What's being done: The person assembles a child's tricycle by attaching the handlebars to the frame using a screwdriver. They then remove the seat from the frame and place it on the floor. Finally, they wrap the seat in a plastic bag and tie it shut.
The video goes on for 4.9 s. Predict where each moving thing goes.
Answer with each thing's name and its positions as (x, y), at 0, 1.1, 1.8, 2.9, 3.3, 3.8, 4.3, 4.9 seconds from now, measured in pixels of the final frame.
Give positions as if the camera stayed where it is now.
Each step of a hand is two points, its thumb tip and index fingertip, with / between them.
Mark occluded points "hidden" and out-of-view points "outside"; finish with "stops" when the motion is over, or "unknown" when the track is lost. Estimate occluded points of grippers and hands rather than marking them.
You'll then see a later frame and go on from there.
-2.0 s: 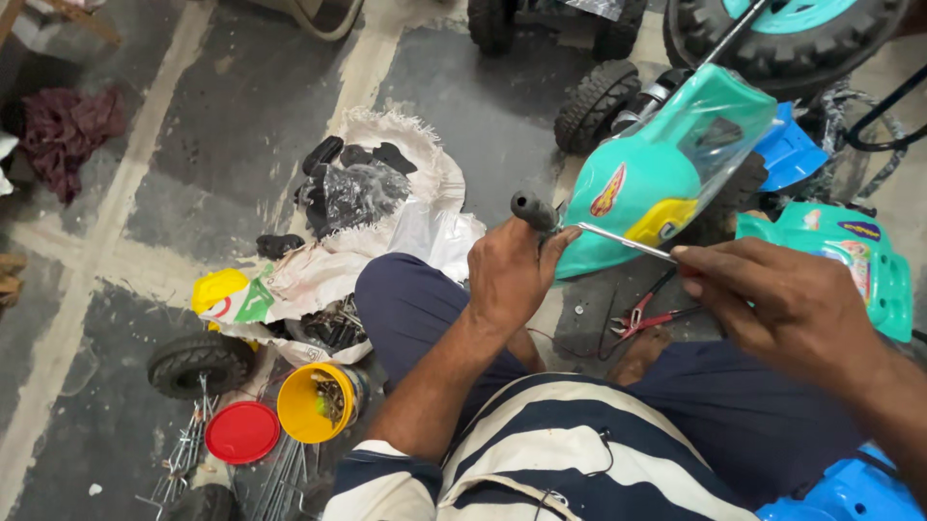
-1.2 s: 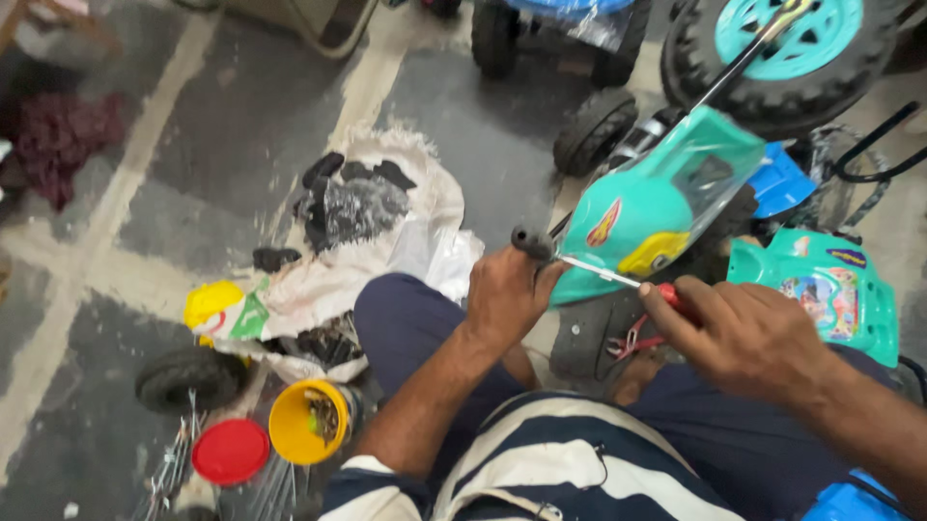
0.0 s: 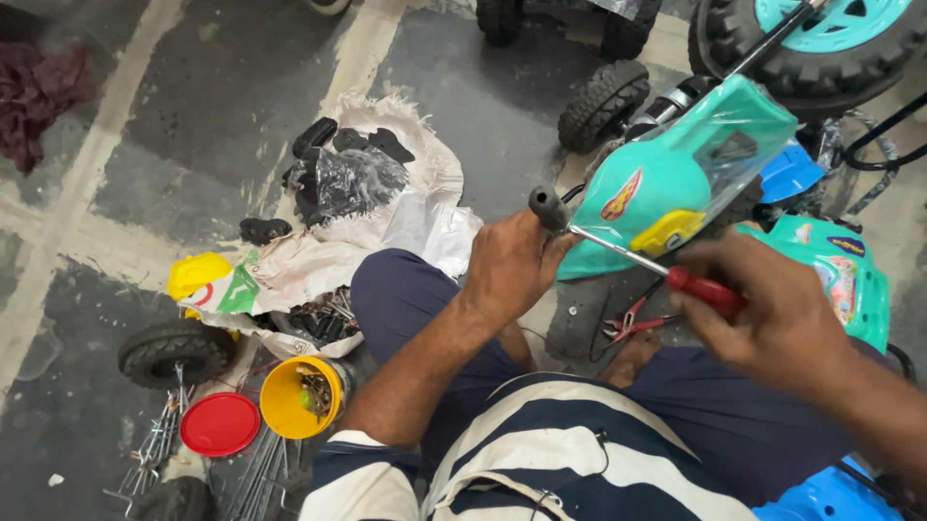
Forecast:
red-handled screwdriver: (666, 272) (675, 269) (710, 253) (786, 160) (846, 154) (722, 194) (724, 196) (728, 208)
tricycle with teal front shell: (674, 166) (684, 172) (704, 151) (718, 119) (695, 70) (704, 72) (704, 77) (711, 81)
left hand: (577, 240)/(557, 226) (578, 233)/(557, 216) (580, 210)/(561, 190) (599, 197)/(581, 211) (622, 181)/(605, 208) (628, 174)/(629, 205) (639, 178)/(636, 207) (633, 184)/(639, 201)
right hand: (687, 304)/(695, 272) (697, 285)/(685, 276) (739, 300)/(726, 246) (752, 160)/(764, 164) (809, 167)/(813, 147) (734, 234)/(736, 193) (754, 238)/(727, 195) (732, 238)/(734, 195)

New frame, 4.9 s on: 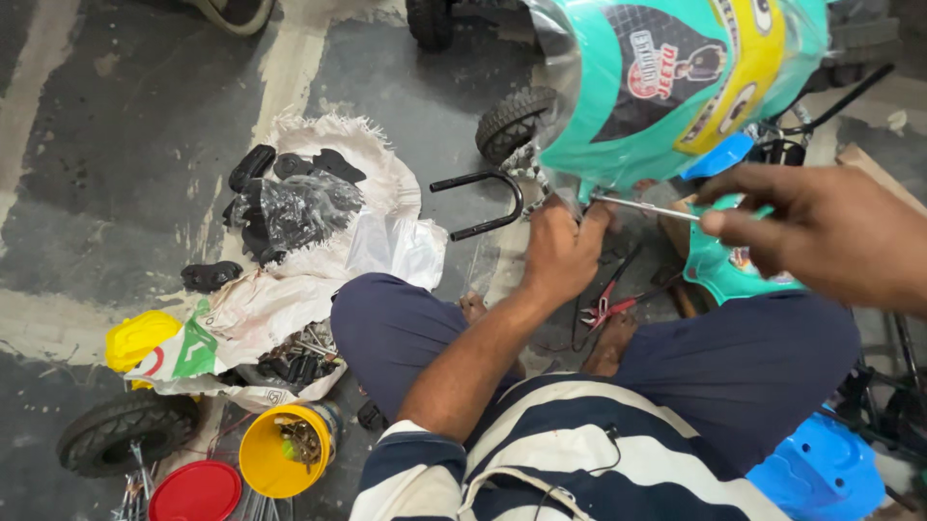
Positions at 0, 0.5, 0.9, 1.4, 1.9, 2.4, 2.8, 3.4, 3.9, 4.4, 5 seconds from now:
red-handled screwdriver: (698, 219) (699, 224) (696, 219) (685, 208) (672, 219) (818, 58) (800, 156) (711, 301) (678, 271) (681, 276) (694, 299)
tricycle with teal front shell: (666, 101) (668, 105) (667, 101) (657, 103) (646, 104) (534, 104) (526, 105) (573, 168) (590, 176) (599, 175) (609, 203)
left hand: (606, 205)/(611, 218) (607, 207)/(615, 225) (606, 204)/(608, 229) (596, 200)/(596, 221) (578, 204)/(579, 223) (427, 176)/(423, 210) (262, 138)/(359, 128) (605, 236)/(591, 211) (607, 251)/(601, 223) (612, 253)/(607, 237) (625, 269)/(615, 243)
right hand: (708, 248)/(700, 205) (734, 254)/(700, 216) (728, 250)/(706, 226) (698, 230)/(701, 204) (696, 251)/(682, 210) (797, 93)/(843, 61) (763, 179)/(788, 159) (720, 329)/(721, 280) (695, 302)/(676, 264) (723, 312)/(687, 268) (707, 316)/(703, 287)

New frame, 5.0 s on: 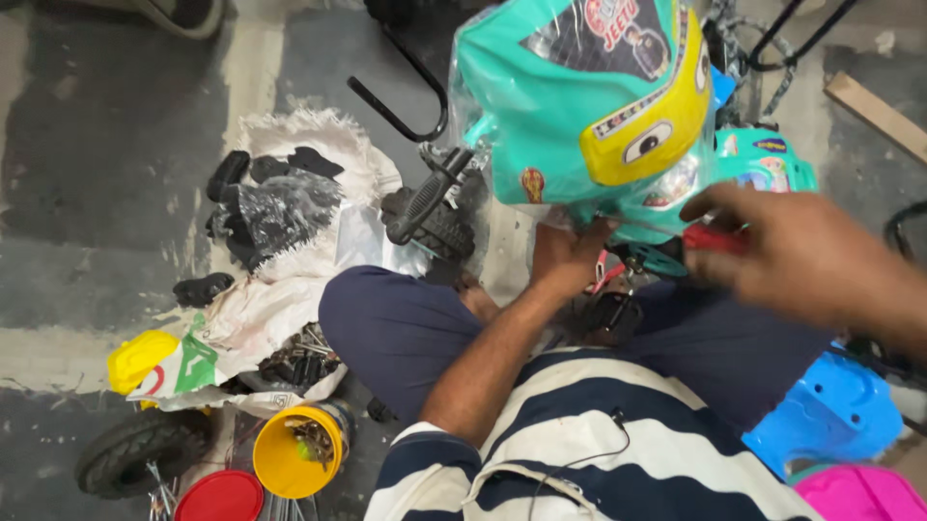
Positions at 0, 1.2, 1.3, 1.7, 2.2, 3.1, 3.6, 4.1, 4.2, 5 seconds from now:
red-handled screwdriver: (687, 236) (679, 231) (678, 230) (757, 228) (793, 216) (630, 281) (735, 25) (681, 76) (676, 112) (544, 221)
tricycle with teal front shell: (587, 152) (581, 150) (580, 153) (588, 160) (605, 199) (592, 188) (534, 95) (530, 72) (538, 71) (552, 59)
left hand: (613, 217)/(599, 193) (611, 216)/(599, 197) (608, 216)/(597, 195) (605, 225)/(595, 202) (608, 255)/(609, 250) (387, 104)/(421, 124) (349, 142)/(376, 162) (578, 207)/(554, 213) (584, 206)/(560, 201) (461, 164)/(471, 193)
right hand: (702, 251)/(695, 222) (721, 270)/(696, 232) (705, 244)/(701, 216) (785, 252)/(763, 209) (757, 229)/(762, 231) (593, 296)/(583, 296) (686, 88)/(682, 78) (675, 84)/(679, 65) (659, 130)/(659, 112) (539, 232)/(546, 211)

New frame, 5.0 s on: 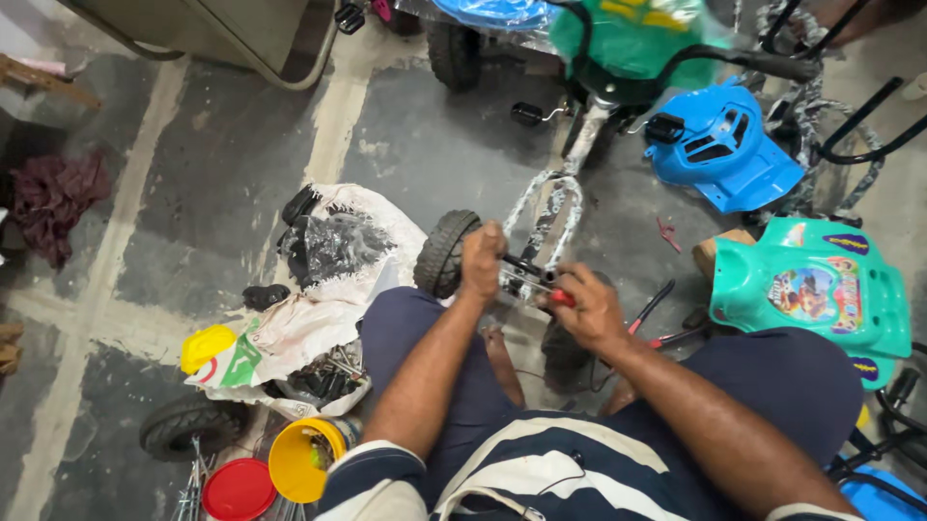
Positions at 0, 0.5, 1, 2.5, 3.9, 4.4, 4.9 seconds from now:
red-handled screwdriver: (550, 292) (642, 257) (737, 290) hidden hidden hidden hidden
tricycle with teal front shell: (579, 152) (581, 140) (626, 161) (603, 159) stops
teal plastic seat with stickers: (811, 292) (811, 292) (811, 292) (811, 292) (624, 255) (585, 287) (583, 331)
left hand: (487, 226)/(495, 253) (536, 231)/(557, 254) (605, 276)/(606, 251) (448, 372)/(436, 360) (388, 351)/(383, 301) (339, 357)/(327, 344) (445, 503)/(440, 502)
right hand: (544, 301)/(554, 284) (624, 259)/(633, 245) (705, 284)/(715, 274) (773, 370)/(778, 367) (732, 334)/(741, 282) (653, 347)/(656, 343) (620, 361)/(628, 358)

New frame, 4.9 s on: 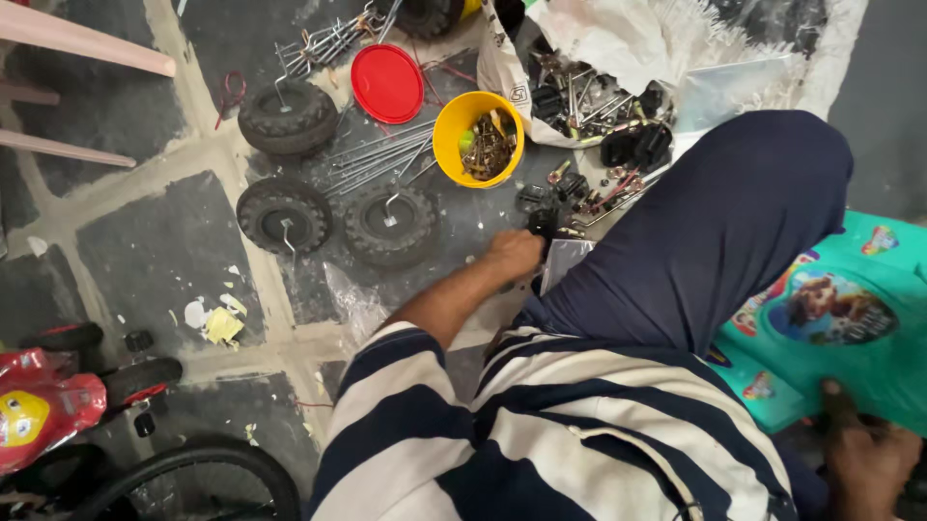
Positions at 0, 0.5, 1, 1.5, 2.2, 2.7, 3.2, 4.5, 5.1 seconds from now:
teal plastic seat with stickers: (826, 318) (842, 328) (865, 309) (843, 307) (837, 280) outside outside outside outside
long stack of clear plastic bags: (565, 263) (565, 263) (574, 245) hidden hidden (783, 124) (750, 207) (792, 177) hidden
left hand: (536, 259)/(531, 252) (487, 270)/(476, 254) (569, 264)/(549, 253) (635, 190)/(620, 167) (629, 114)/(610, 80) (711, 25)/outside (721, 98)/(720, 61) (727, 219)/(721, 168) (541, 169)/(536, 165)
right hand: (833, 391)/(840, 397) (845, 376)/(838, 392) (827, 366)/(837, 376) (815, 365)/(840, 379) (775, 355)/(801, 368) (807, 371)/(854, 357) (831, 380)/(861, 362) (665, 308)/(686, 234) (763, 341)/(794, 319)

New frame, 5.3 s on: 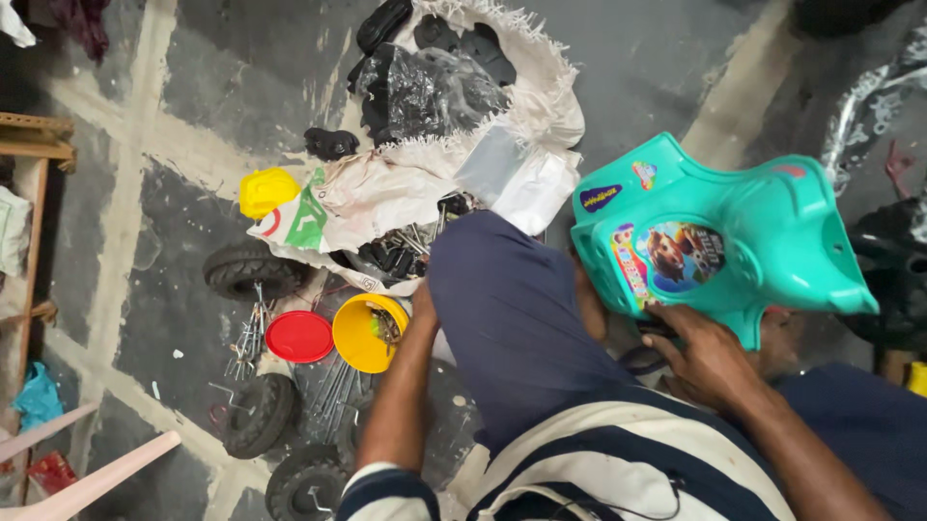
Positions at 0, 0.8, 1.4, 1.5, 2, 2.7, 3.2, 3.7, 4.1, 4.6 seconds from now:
teal plastic seat with stickers: (710, 239) (707, 253) outside stops
folded stack of clear plastic bags: (517, 177) (400, 136) (653, 275) (668, 297) (699, 330) (699, 330) (699, 330) (699, 330) (667, 321) hidden
single clear plastic bag: hidden hidden hidden (658, 324) (772, 332) outside (878, 152) (784, 324) (563, 287) (526, 274)
left hand: (455, 276)/(446, 268) (374, 128)/(367, 148) (756, 322)/(700, 290) (747, 360)/(723, 290) (632, 241)/(634, 228) outside outside (745, 311)/(793, 190) (483, 285)/(464, 206) (423, 252)/(462, 206)
right hand: (649, 343)/(649, 305) (642, 316)/(644, 282) (696, 380)/(722, 357) (726, 337)/(740, 344) outside outside outside (811, 297)/(789, 270) (703, 313)/(708, 299) (686, 282)/(672, 258)

